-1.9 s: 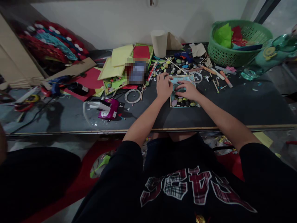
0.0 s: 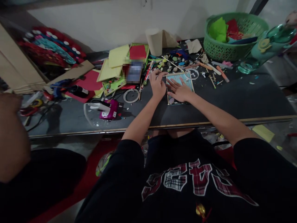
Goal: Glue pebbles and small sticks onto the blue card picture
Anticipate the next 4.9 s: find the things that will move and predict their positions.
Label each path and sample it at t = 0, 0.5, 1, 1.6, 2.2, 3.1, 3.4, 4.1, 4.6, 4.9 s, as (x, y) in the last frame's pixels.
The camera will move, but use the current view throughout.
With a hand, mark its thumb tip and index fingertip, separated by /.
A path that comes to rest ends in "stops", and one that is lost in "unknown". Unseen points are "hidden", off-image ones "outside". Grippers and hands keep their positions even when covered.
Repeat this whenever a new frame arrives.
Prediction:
left hand: (161, 79)/(166, 73) (157, 78)/(159, 73) (155, 79)/(159, 74) (167, 84)/(172, 82) (166, 88)/(169, 88) (163, 82)/(166, 82) (166, 88)/(173, 88) (169, 90)/(172, 93) (143, 70)/(135, 68) unknown
right hand: (167, 93)/(164, 84) (163, 81)/(161, 70) (162, 83)/(158, 75) (192, 72)/(189, 68) (184, 76)/(182, 76) (175, 91)/(177, 93) (178, 89)/(174, 92) (174, 91)/(177, 91) (176, 90)/(176, 93) (176, 92)/(176, 93)

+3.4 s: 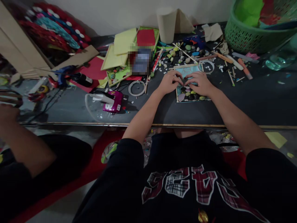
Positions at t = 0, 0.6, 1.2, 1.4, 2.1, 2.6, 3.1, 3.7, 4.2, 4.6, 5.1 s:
left hand: (175, 83)/(182, 83) (178, 85)/(182, 88) (150, 60)/(142, 57) unknown
right hand: (188, 84)/(183, 87) (184, 86)/(187, 86) (186, 85)/(186, 88) (186, 87)/(186, 89) (187, 79)/(188, 85) (189, 74)/(188, 82) (201, 64)/(194, 75) (196, 70)/(195, 77) (184, 65)/(184, 67) (164, 66)/(164, 65) (171, 59)/(173, 58)

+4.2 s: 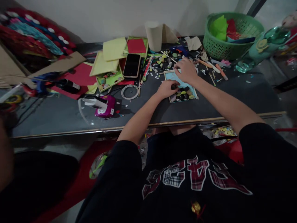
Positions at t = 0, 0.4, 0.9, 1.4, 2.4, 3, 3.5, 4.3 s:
small white pebble: hidden hidden (165, 64) (178, 78) (173, 79) (174, 78) (176, 79) (174, 81)
left hand: (177, 90)/(180, 87) (177, 89)/(177, 89) (178, 88)/(181, 87) (177, 80)/(177, 75) (175, 79)/(172, 79) (173, 75)/(177, 79) (177, 80)/(178, 77) (175, 77)/(175, 85)
right hand: (173, 70)/(173, 71) (155, 71)/(155, 70) (161, 65)/(162, 64) (177, 78)/(175, 78) (183, 72)/(179, 70) (176, 82)/(173, 74) (177, 80)/(176, 81) (178, 79)/(176, 73)

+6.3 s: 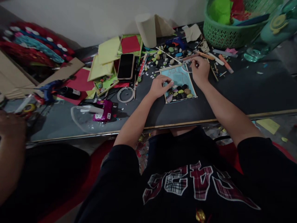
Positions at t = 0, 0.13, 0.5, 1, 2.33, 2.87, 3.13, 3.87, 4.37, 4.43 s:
thin white tape roll: (187, 66) (187, 66) (187, 66) (187, 66) (187, 66) (187, 66) (187, 66) (182, 63) (180, 62) (178, 67)
small white pebble: (172, 82) (175, 87) (175, 85) (176, 81) stops
left hand: (173, 83)/(171, 85) (177, 88)/(175, 89) (174, 87)/(178, 87) (172, 84)/(175, 86) (164, 71)/(164, 74) (156, 71)/(155, 70) (159, 72)/(157, 80) (168, 80)/(166, 77) (167, 77)/(167, 74) (168, 77)/(170, 73)
right hand: (192, 59)/(188, 64) (188, 61)/(187, 64) (186, 60)/(186, 64) (184, 64)/(184, 64) (173, 75)/(173, 67) (179, 66)/(176, 63) (181, 64)/(179, 61) unknown

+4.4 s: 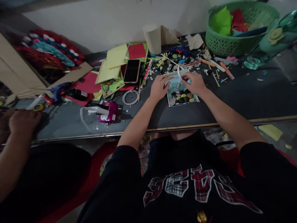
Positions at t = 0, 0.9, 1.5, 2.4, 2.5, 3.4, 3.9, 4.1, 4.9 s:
thin white tape roll: (181, 72) (183, 72) (184, 75) (191, 68) (196, 68) (176, 79) stops
small white pebble: (178, 85) (178, 85) (178, 85) (178, 85) (178, 85) hidden hidden (175, 86) (173, 82)
left hand: (171, 81)/(172, 77) (176, 84)/(177, 75) (177, 86)/(178, 83) (177, 83)/(176, 85) (174, 80)/(173, 83) (173, 81)/(173, 78) (178, 92)/(176, 94) (176, 86)/(175, 88) (173, 78)/(171, 87)
right hand: (179, 81)/(179, 78) (177, 79)/(175, 78) (179, 82)/(179, 84) (189, 68)/(188, 73) (189, 72)/(189, 74) (176, 79)/(178, 80) (177, 78)/(178, 79) (177, 78)/(179, 79) (173, 83)/(174, 84)

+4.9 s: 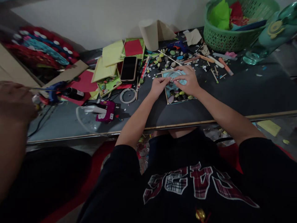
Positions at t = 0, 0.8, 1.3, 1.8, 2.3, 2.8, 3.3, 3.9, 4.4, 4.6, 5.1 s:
left hand: (172, 76)/(169, 85) (172, 76)/(170, 83) (173, 80)/(174, 83) (175, 83)/(174, 87) (175, 79)/(172, 83) (174, 78)/(172, 85) (174, 81)/(172, 87) (174, 79)/(171, 86) (173, 79)/(170, 86) (173, 76)/(169, 85) (173, 76)/(169, 85)
right hand: (171, 81)/(172, 82) (173, 81)/(170, 79) (171, 85)/(169, 69) (174, 81)/(171, 82) (173, 80)/(174, 75) (175, 81)/(171, 77) (174, 83)/(170, 80) (174, 82)/(170, 74) stops

